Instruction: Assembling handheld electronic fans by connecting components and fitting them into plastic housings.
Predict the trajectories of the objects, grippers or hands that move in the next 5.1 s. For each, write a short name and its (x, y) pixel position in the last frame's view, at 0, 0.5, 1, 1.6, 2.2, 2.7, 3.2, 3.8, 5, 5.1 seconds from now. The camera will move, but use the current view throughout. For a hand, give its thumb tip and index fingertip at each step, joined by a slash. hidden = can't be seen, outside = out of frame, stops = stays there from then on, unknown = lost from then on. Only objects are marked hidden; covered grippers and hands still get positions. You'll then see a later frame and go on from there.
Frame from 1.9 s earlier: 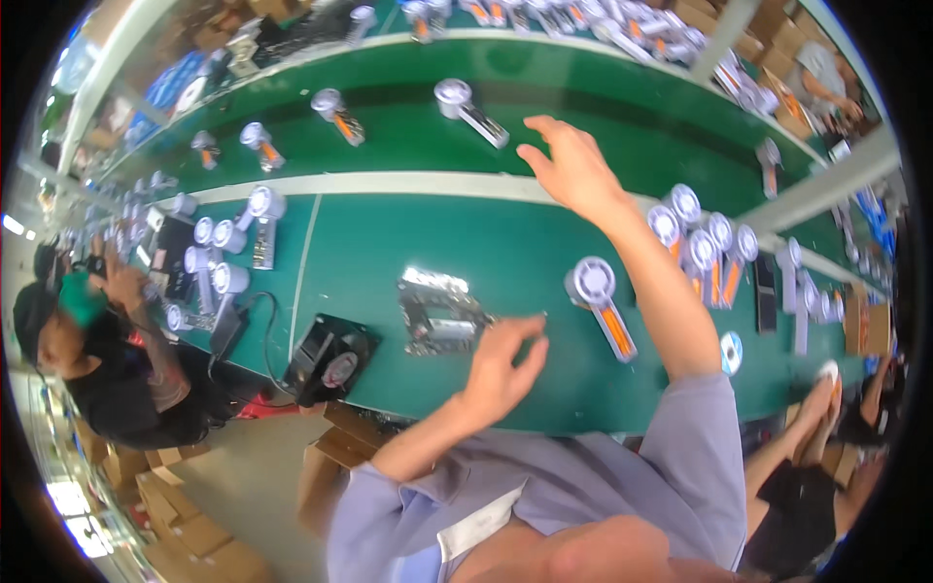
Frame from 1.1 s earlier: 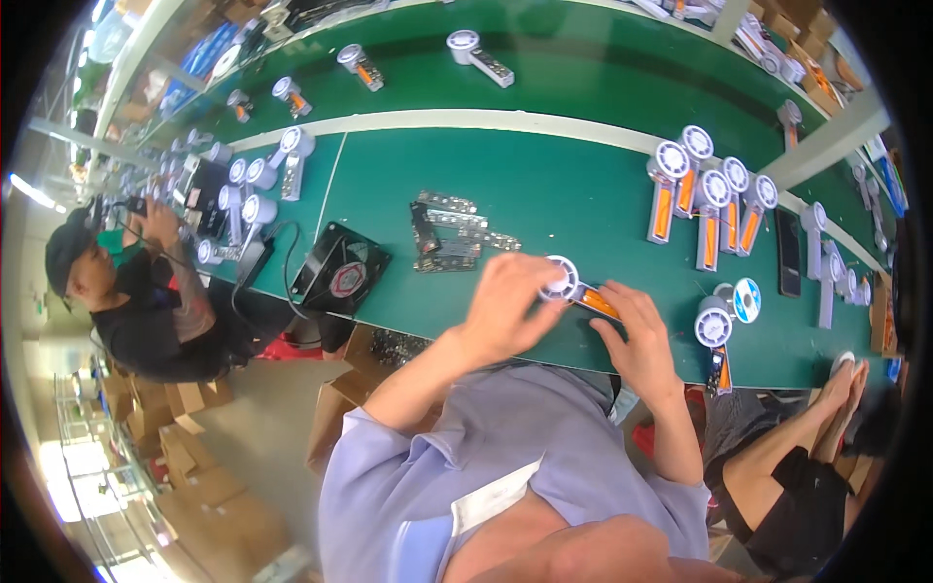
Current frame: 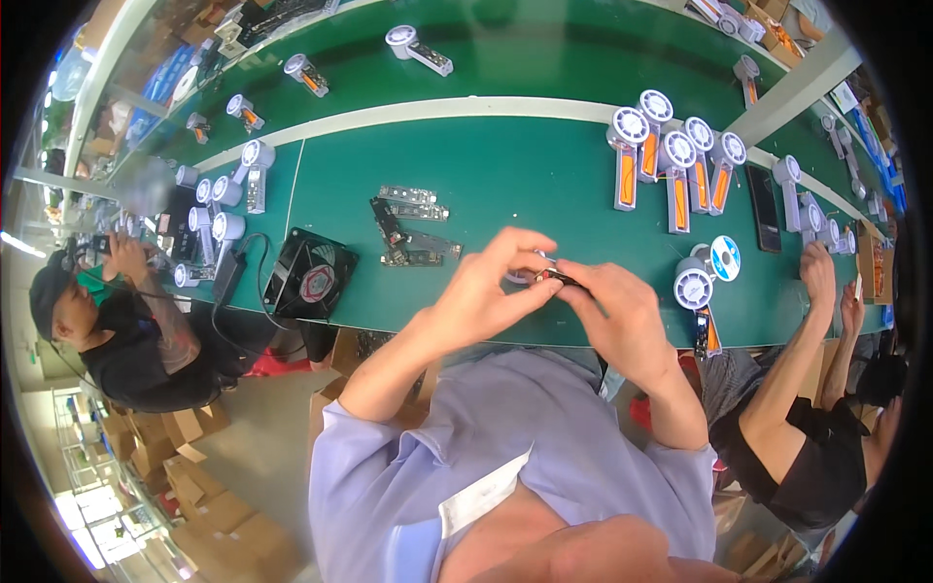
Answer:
narrow black circuit board: (563, 277) (596, 283) (589, 286) (581, 280) (579, 280) (594, 259) (593, 277) (591, 295) (584, 279) (584, 280)
left hand: (545, 286)/(542, 246) (545, 285)/(546, 273) (552, 274)/(556, 266) (555, 273)/(558, 267) (557, 280)/(565, 268) (540, 301)/(558, 287) (553, 287)/(561, 279) stops
right hand: (569, 291)/(568, 260) (576, 283)/(577, 259) (573, 277)/(577, 259) (573, 278)/(574, 259) (574, 280)/(574, 262) (579, 255)/(582, 243) (580, 273)/(582, 256) (577, 289)/(581, 267) (585, 294)/(586, 269) (585, 294)/(584, 269)

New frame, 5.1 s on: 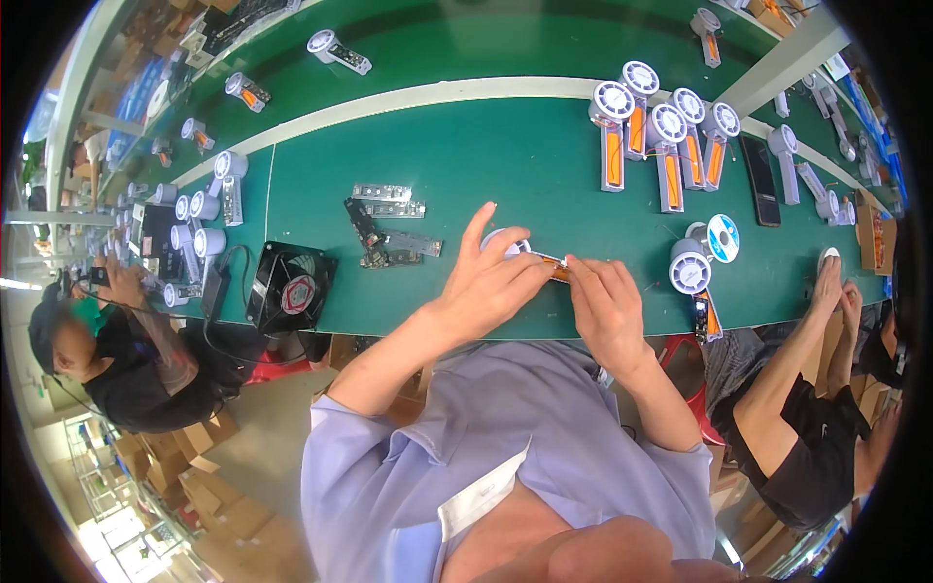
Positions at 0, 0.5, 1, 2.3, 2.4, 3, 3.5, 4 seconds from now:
lavender handheld fan with orange battery: (536, 258) (537, 259) (537, 256) (415, 31) (420, 17) (388, 36) stops
lavender handheld fan with orange battery: (707, 32) (707, 32) (707, 32) (707, 32) (707, 32) (681, 17) (507, 214) (521, 241)
narrow black circuit board: (573, 271) (575, 277) (577, 282) (429, 42) (425, 42) (407, 44) stops
narrow black circuit board: (382, 192) (382, 192) (382, 192) (382, 192) (382, 192) (382, 192) (403, 189) (429, 186)
left hand: (538, 277)/(545, 268) (516, 288)/(531, 267) (511, 284)/(528, 265) (510, 289)/(518, 271) (514, 288)/(522, 270) (512, 298)/(519, 280) (398, 188)/(401, 166) (439, 208)/(438, 190)
right hand: (576, 283)/(573, 257) (573, 282)/(567, 257) (559, 282)/(561, 260) (437, 62)/(437, 59) (436, 51)/(435, 50) (682, 46)/(687, 43) (558, 245)/(562, 228) (567, 262)/(572, 216)

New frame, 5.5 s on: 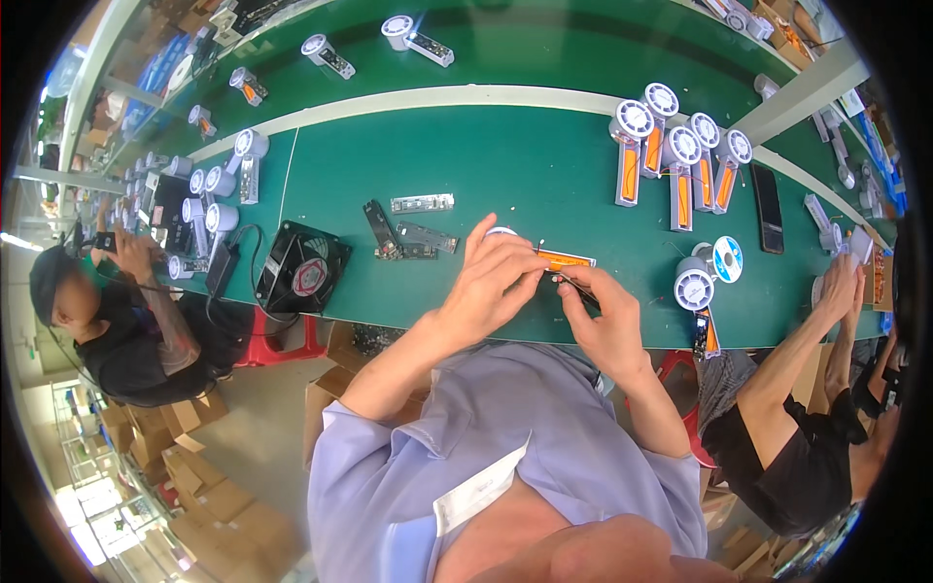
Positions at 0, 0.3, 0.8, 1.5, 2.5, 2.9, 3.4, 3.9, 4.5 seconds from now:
narrow black circuit board: (580, 290) (578, 281) (579, 288) (584, 278) (580, 283) (580, 276) (575, 283) (570, 279) (559, 260)
left hand: (533, 275)/(541, 264) (536, 269)/(542, 261) (548, 276)/(551, 274) (553, 272)/(558, 262) (538, 266)/(544, 253) (544, 271)/(552, 262) (544, 263)/(545, 256) stops
right hand: (564, 288)/(565, 262) (564, 281)/(568, 257) (567, 285)/(571, 266) (570, 274)/(574, 257) (569, 278)/(571, 262) (567, 266)/(570, 249) stops

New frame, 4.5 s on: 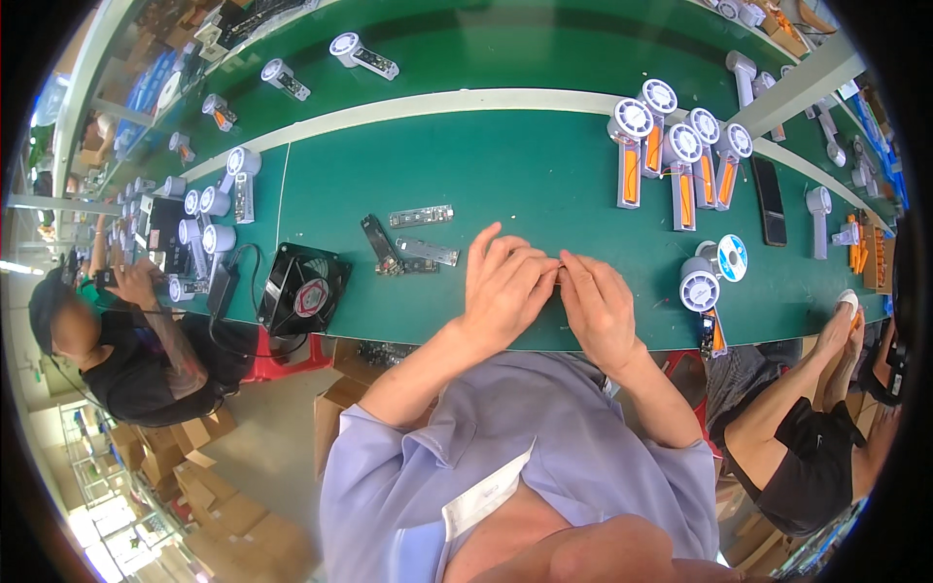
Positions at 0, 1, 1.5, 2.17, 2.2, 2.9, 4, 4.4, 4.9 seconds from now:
lavender handheld fan with orange battery: hidden (541, 272) (541, 275) (540, 270) (538, 272) (455, 23) (456, 47) stops
lavender handheld fan with orange battery: (742, 74) (742, 74) (742, 74) (742, 74) (742, 74) (742, 74) (699, 40) (544, 231) (525, 256)
narrow black circuit board: (564, 271) (578, 281) (581, 292) (553, 271) (547, 273) hidden (478, 57) stops
narrow black circuit board: (421, 217) (421, 217) (421, 217) (421, 217) (421, 217) (421, 217) (430, 218) (440, 226) (433, 233)
left hand: (547, 270)/(549, 266) (536, 275)/(540, 268) (528, 292)/(530, 280) (529, 288)/(544, 260) (527, 288)/(543, 260) (505, 304)/(505, 285) (428, 225)/(429, 214) (437, 234)/(436, 225) (434, 239)/(427, 216)
right hand: (565, 276)/(566, 253) (572, 286)/(567, 263) (563, 291)/(567, 272) (548, 292)/(544, 269) (548, 295)/(542, 270) (461, 60)/(460, 49) (688, 61)/(693, 63) (559, 261)/(556, 210) (689, 336)/(722, 310)

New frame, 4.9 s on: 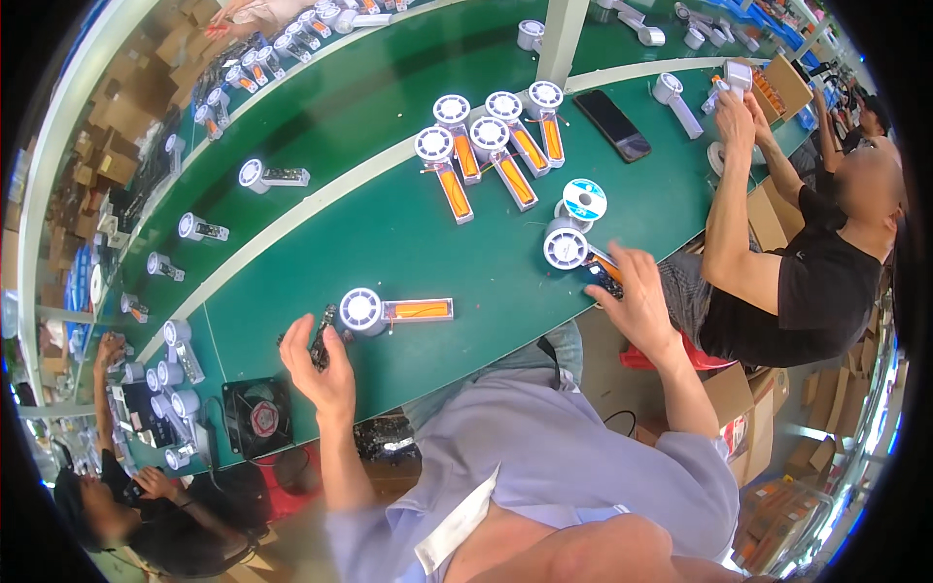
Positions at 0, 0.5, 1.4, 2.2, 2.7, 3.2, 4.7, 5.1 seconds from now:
lavender handheld fan with circuit board: (586, 261) (480, 301) (484, 274) (485, 275) (479, 273) (465, 286) (456, 283) (454, 285)
left hand: (326, 334)/(309, 318) (462, 295)/(432, 270) (476, 261)/(440, 228) (512, 327)/(468, 271) (517, 343)/(502, 314) (497, 344)/(446, 304) (479, 345)/(447, 300) (477, 344)/(446, 300)
right hand: (595, 288)/(608, 247) (497, 349)/(502, 299) (506, 288)/(506, 282) (502, 292)/(504, 281) (496, 290)/(492, 282) (486, 304)/(472, 279) (472, 311)/(462, 280) (469, 310)/(460, 278)

